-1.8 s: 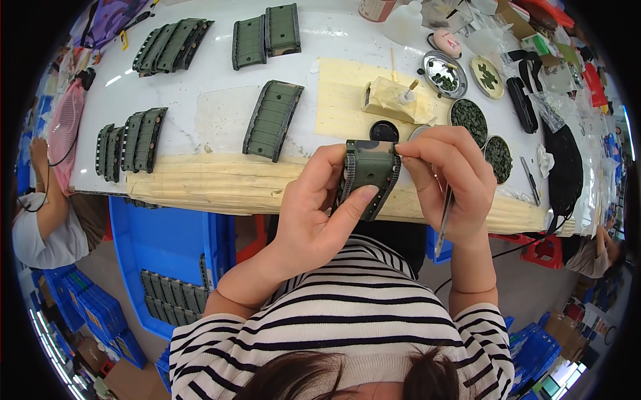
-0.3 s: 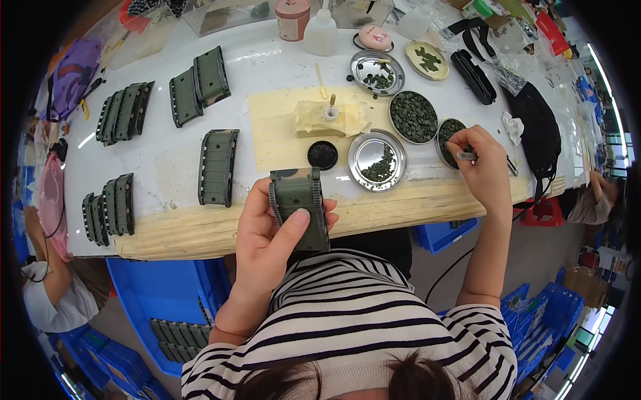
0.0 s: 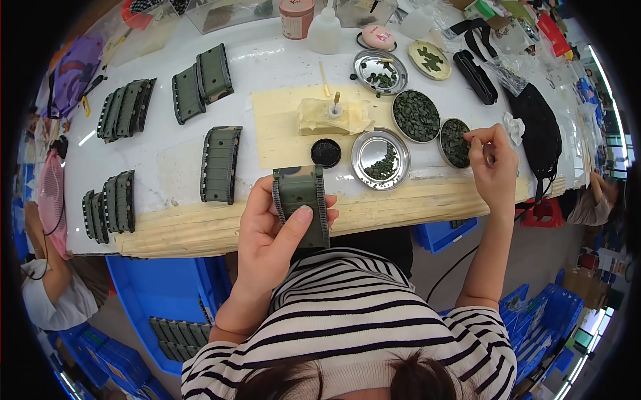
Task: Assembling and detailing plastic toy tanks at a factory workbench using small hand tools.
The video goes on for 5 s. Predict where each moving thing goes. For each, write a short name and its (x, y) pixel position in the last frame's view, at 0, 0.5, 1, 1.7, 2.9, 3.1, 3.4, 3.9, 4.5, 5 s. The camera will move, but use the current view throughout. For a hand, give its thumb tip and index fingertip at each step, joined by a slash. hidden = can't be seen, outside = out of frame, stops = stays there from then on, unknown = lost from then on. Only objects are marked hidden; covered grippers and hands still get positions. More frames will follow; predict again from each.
green camouflage toy tank hull: (301, 205) (312, 204) (306, 215) (310, 219) (313, 201) (304, 201) (263, 178) (252, 169) (260, 168) (281, 182)
metal tweezers: (489, 155) (436, 214) (389, 226) (368, 243) (431, 204) (430, 226) outside (205, 360) (228, 386) outside
left hand: (305, 210)/(301, 179) (313, 216)/(306, 180) (317, 220)/(305, 183) (312, 219)/(304, 174) (314, 216)/(304, 189) (304, 213)/(297, 183) (263, 183)/(260, 148) (249, 172)/(250, 133) (260, 174)/(258, 130) (280, 184)/(279, 152)
right hand: (473, 142)/(476, 143) (371, 181)/(369, 171) (321, 195)/(318, 182) (325, 199)/(318, 182) (376, 154)/(378, 139) (354, 198)/(352, 184) (228, 385)/(214, 365) (224, 358)/(213, 340) outside/(216, 394) (250, 388)/(226, 374)

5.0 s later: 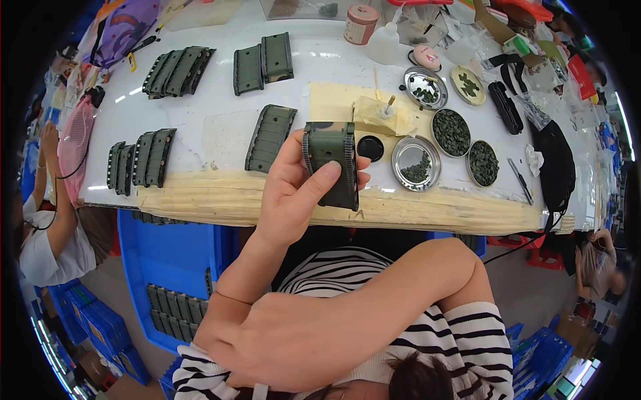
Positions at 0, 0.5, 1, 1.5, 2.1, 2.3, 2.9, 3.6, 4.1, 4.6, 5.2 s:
green camouflage toy tank hull: (332, 163) (334, 180) (346, 195) (350, 196) (347, 186) (338, 175) (336, 185) (336, 179) (347, 173) (353, 183) (359, 196)
metal tweezers: (260, 391) (426, 131) (486, 178) (470, 167) (472, 153) (430, 143) (456, 174) (470, 162) (412, 139) (448, 173) (449, 183)
thin glue applicator needle: (390, 103) (390, 102) (422, 116) (396, 136) (412, 109) (397, 106) (393, 142) (400, 130) (391, 107) stops
left hand: (332, 163)/(334, 137) (311, 155)/(344, 141) (329, 167)/(369, 152) (332, 166)/(372, 156) (322, 160)/(357, 144) (319, 167)/(337, 135) (358, 205)/(334, 139) (350, 197)/(333, 140) (327, 189)/(345, 158) (333, 197)/(352, 166) (356, 208)/(362, 181)
right hand: (256, 364)/(234, 344) (403, 110)/(409, 99) (426, 122)/(423, 110) (413, 132)/(402, 125) (424, 111)/(422, 105) (403, 109)/(406, 101) (405, 138)/(393, 132) (418, 123)/(410, 117) (396, 110)/(401, 104) (526, 201)/(433, 140) (388, 184)/(380, 167)

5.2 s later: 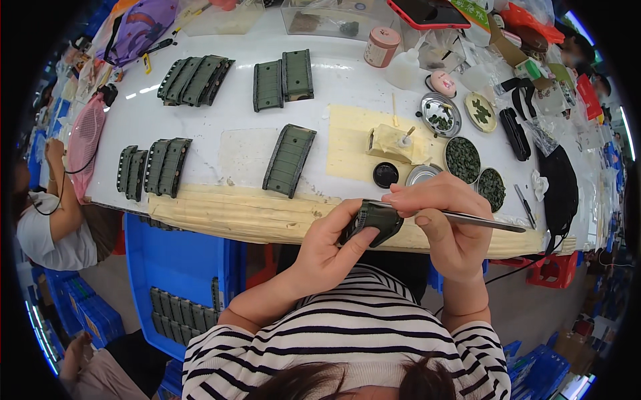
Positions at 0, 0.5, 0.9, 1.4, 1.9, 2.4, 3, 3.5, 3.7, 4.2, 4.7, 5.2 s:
green camouflage toy tank hull: (374, 221) (373, 220) (367, 218) (370, 223) (230, 159) (259, 153) stops
green camouflage toy tank hull: (267, 85) (267, 85) (267, 85) (267, 85) (267, 85) (267, 85) (246, 77) (370, 213) (366, 215) (334, 201) (356, 213) (361, 216)
metal tweezers: (461, 218) (456, 219) (467, 204) (472, 208) (480, 207) (474, 211) (473, 216) (433, 204) (438, 217) (466, 215) (464, 204) (462, 203)
left hand: (370, 233)/(377, 207) (369, 230)/(377, 204) (342, 215)/(374, 198) (338, 209)/(377, 202) (253, 159)/(214, 128) (252, 132)/(236, 117) (238, 78)/(225, 51) (351, 242)/(331, 177) (359, 272)/(349, 164) (328, 196)/(340, 171) (359, 209)/(347, 167) (359, 212)/(367, 211)
right hand: (404, 216)/(399, 200) (399, 211)/(395, 199) (451, 201)/(427, 186) (473, 204)/(438, 192) (494, 206)/(453, 190) (478, 211)/(445, 194) (456, 210)/(436, 199) (389, 207)/(424, 194) (390, 216)/(428, 207) (453, 200)/(455, 181) (436, 195)/(436, 193) (434, 193)/(434, 191)

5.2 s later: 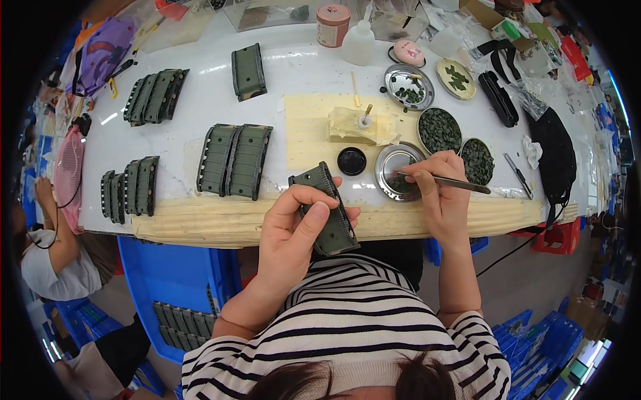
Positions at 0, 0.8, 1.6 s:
green camouflage toy tank hull: (327, 210) (337, 214) (353, 224)
metal tweezers: (444, 181) (455, 188) (422, 191)
left hand: (321, 206)/(332, 204) (331, 203)/(345, 209) (334, 187)/(358, 210)
right hand: (410, 173)/(410, 171) (420, 181)/(408, 181) (381, 197)/(365, 200)

